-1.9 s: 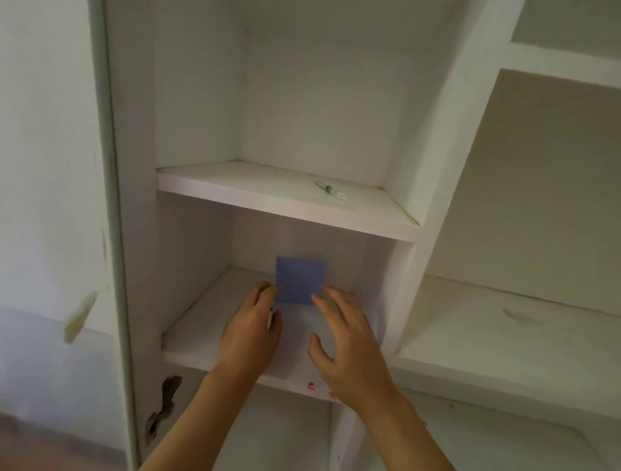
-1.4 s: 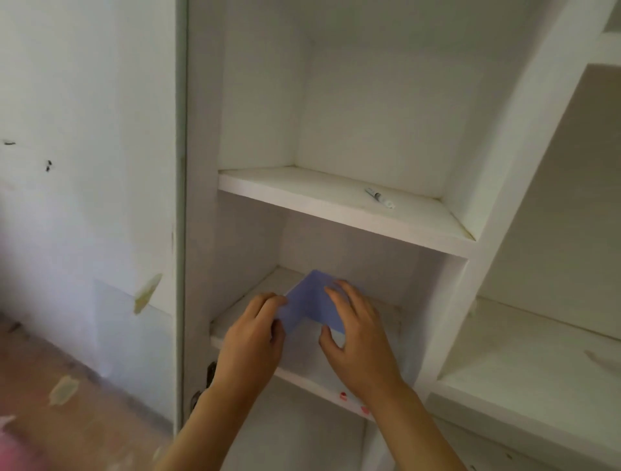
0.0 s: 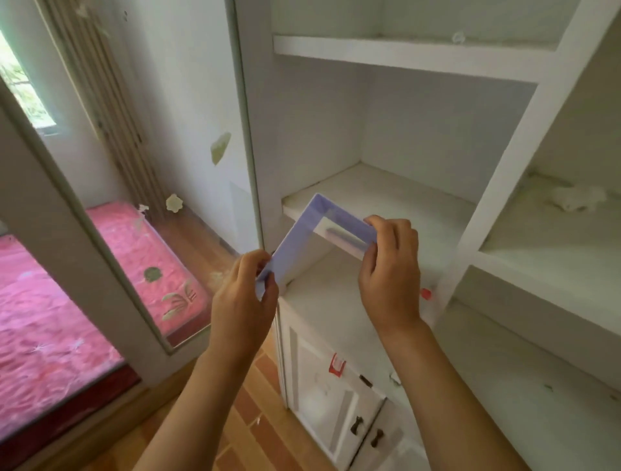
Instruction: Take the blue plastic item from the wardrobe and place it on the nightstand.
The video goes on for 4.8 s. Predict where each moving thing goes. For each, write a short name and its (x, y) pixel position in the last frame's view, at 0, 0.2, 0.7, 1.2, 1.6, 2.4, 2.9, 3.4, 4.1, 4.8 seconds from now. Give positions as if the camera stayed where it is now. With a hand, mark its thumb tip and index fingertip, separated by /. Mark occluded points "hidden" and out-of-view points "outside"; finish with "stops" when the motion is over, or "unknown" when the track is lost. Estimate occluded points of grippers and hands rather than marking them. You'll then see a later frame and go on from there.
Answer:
blue L-shaped plastic divider: (314, 214) (302, 225) (127, 365) hidden hidden hidden hidden hidden hidden hidden
left hand: (278, 277)/(268, 262) (260, 297)/(250, 284) outside unknown
right hand: (371, 236)/(369, 223) (368, 255)/(363, 236) (225, 410)/(207, 384) unknown

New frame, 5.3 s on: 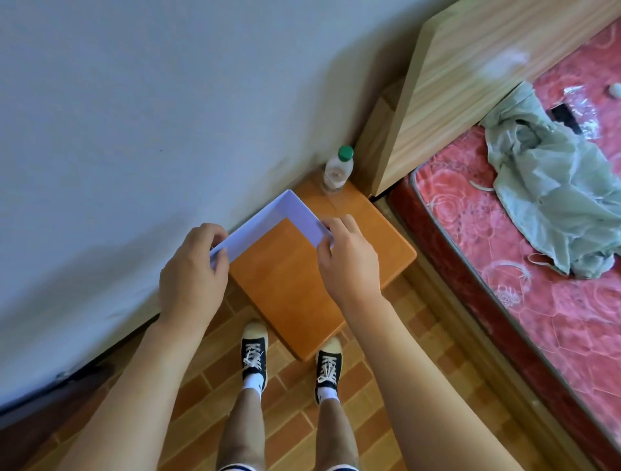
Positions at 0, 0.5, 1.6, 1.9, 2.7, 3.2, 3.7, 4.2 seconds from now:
blue L-shaped plastic divider: (283, 208) (274, 215) (263, 214) (263, 214) (264, 214) (263, 215) stops
left hand: (217, 252)/(222, 242) (228, 247)/(229, 242) (219, 245)/(220, 241) (220, 249)/(222, 242) (255, 217)/(259, 204) (254, 227)/(254, 211) (244, 259)/(233, 240) (200, 381)/(170, 355)
right hand: (326, 234)/(321, 224) (309, 238)/(302, 229) (294, 237)/(289, 227) (293, 237)/(289, 227) (296, 238)/(293, 231) (298, 239)/(298, 229) (296, 251)/(297, 229) (251, 344)/(251, 300)

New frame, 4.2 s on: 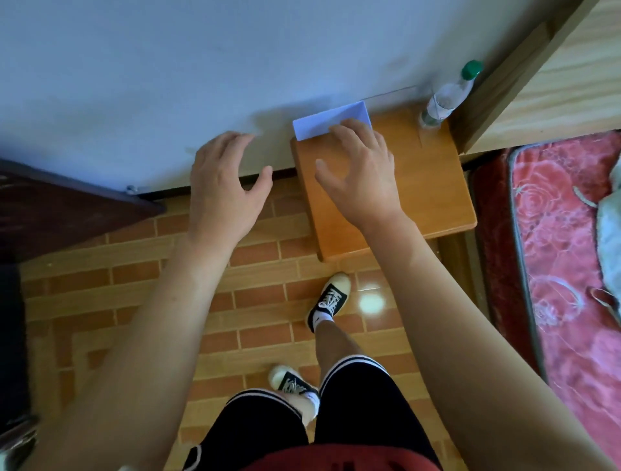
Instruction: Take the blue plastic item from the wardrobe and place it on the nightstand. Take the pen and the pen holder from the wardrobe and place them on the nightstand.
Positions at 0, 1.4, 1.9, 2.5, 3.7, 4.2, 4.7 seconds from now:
left hand: (266, 166)/(251, 139) outside outside unknown
right hand: (318, 161)/(331, 132) outside outside unknown

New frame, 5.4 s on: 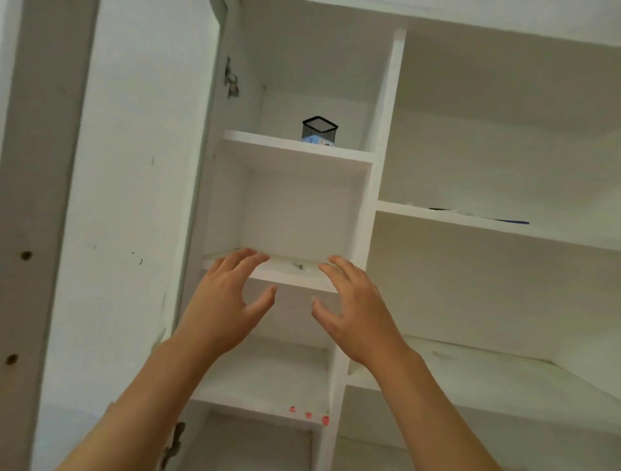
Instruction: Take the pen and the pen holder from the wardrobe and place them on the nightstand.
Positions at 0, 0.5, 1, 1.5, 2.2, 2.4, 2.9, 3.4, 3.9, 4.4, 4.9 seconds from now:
white pen with clear cap: (299, 266) (299, 266) (298, 266) (297, 266) (297, 261) (295, 262) (286, 238) (302, 154) (292, 116) (282, 122) (281, 118)
left hand: (273, 288)/(266, 256) (285, 264)/(279, 239) (289, 251)/(288, 235) (288, 255)/(290, 238) (290, 258)/(293, 248) (283, 255)/(290, 251) (268, 236)/(275, 232) (280, 152)/(286, 145) (275, 114)/(280, 111) (263, 116)/(271, 113) (264, 116)/(270, 112)
right hand: (314, 295)/(319, 260) (304, 267)/(306, 242) (294, 264)/(296, 266) (303, 261)/(301, 270) (307, 261)/(301, 259) (307, 260)/(301, 259) (307, 247)/(304, 232) (327, 163)/(324, 148) (331, 128)/(335, 116) (311, 143)/(316, 120) (312, 140)/(316, 119)

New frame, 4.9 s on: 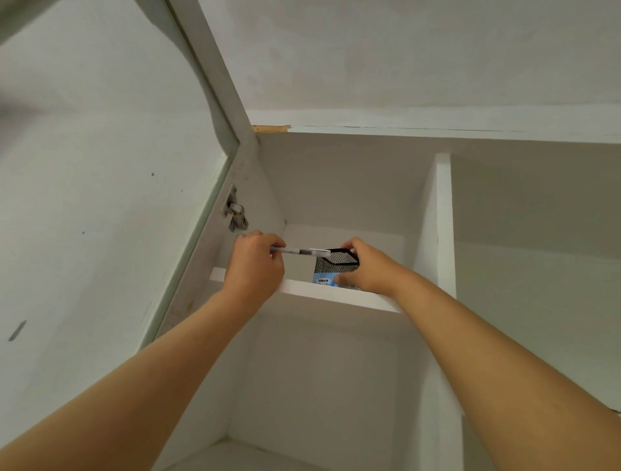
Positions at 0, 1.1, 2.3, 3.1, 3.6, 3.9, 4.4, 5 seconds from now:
white pen with clear cap: (297, 252) (298, 248) (300, 247) (292, 241) (297, 226) (283, 202) hidden hidden
black mesh pen holder with blue label: (335, 269) (339, 271) (339, 266) (336, 260) (344, 244) (347, 221) (271, 19) hidden
left hand: (272, 250)/(281, 245) (275, 247)/(283, 241) (276, 247)/(282, 242) (273, 246)/(279, 240) (281, 234)/(285, 225) (266, 204)/(267, 198) unknown
right hand: (337, 280)/(341, 252) (328, 270)/(358, 254) (337, 261)/(351, 246) (331, 259)/(346, 250) (341, 236)/(359, 222) (344, 219)/(366, 201) outside unknown

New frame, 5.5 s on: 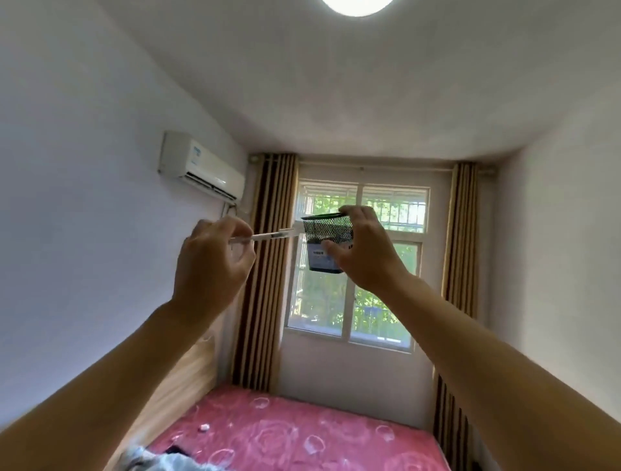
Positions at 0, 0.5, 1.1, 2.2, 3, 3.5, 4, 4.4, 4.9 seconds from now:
white pen with clear cap: (267, 236) (208, 313) (103, 410) outside outside outside outside outside outside
black mesh pen holder with blue label: (328, 243) (252, 316) (172, 397) outside outside outside outside outside outside
left hand: (252, 248)/(250, 236) (197, 319)/(197, 313) (89, 424)/(88, 420) outside outside outside outside outside outside
right hand: (327, 244)/(340, 214) (252, 322)/(262, 292) (173, 406)/(182, 370) outside outside outside outside outside outside

